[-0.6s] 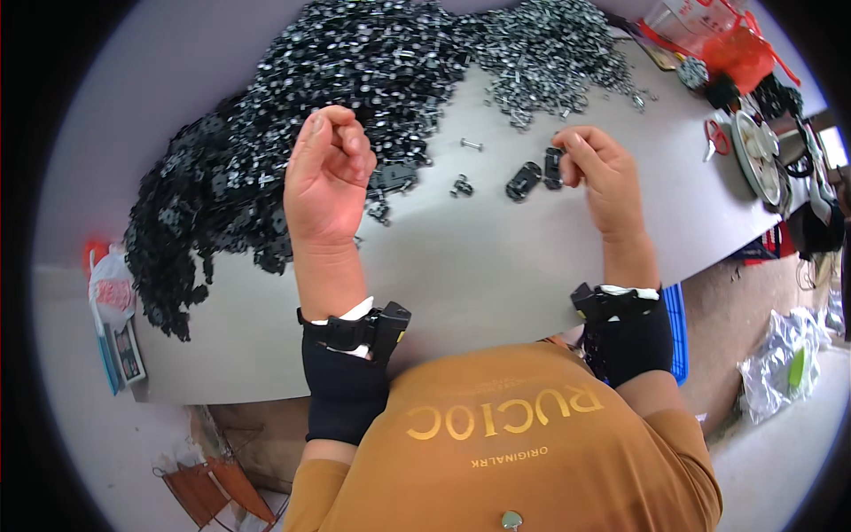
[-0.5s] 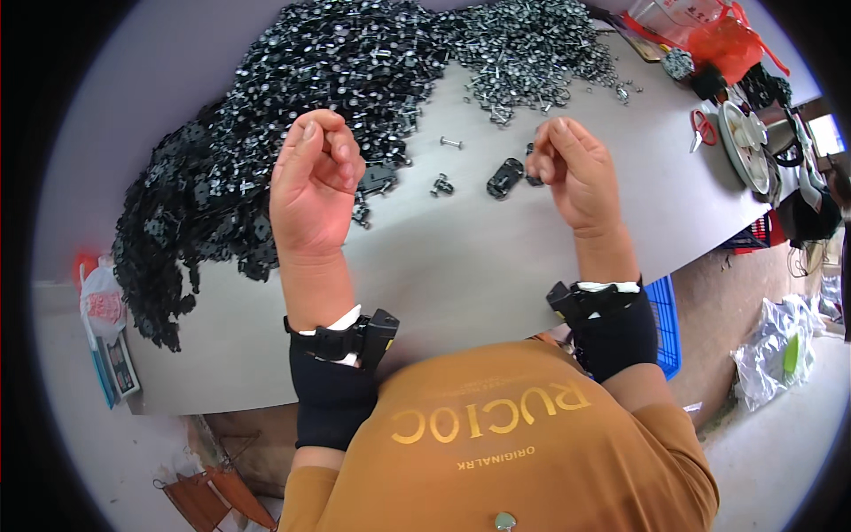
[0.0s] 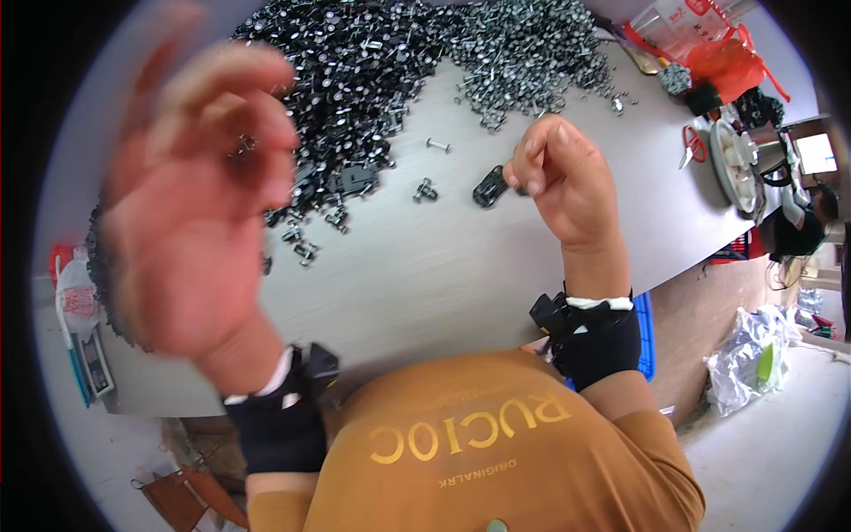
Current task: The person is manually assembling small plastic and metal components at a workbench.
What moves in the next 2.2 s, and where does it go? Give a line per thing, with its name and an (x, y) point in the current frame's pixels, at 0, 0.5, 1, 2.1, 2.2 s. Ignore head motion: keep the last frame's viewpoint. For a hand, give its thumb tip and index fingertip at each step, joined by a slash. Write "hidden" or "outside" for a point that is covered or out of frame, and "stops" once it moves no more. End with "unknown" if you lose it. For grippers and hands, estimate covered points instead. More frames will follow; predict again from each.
black plastic assembly jig: (602, 23) (602, 23) (589, 12) (416, 289) (414, 290)
right hand: (560, 122)/(537, 150) (632, 70)/(633, 71) (602, 32)/(596, 23) (454, 249)/(454, 241) (450, 252)/(449, 243)

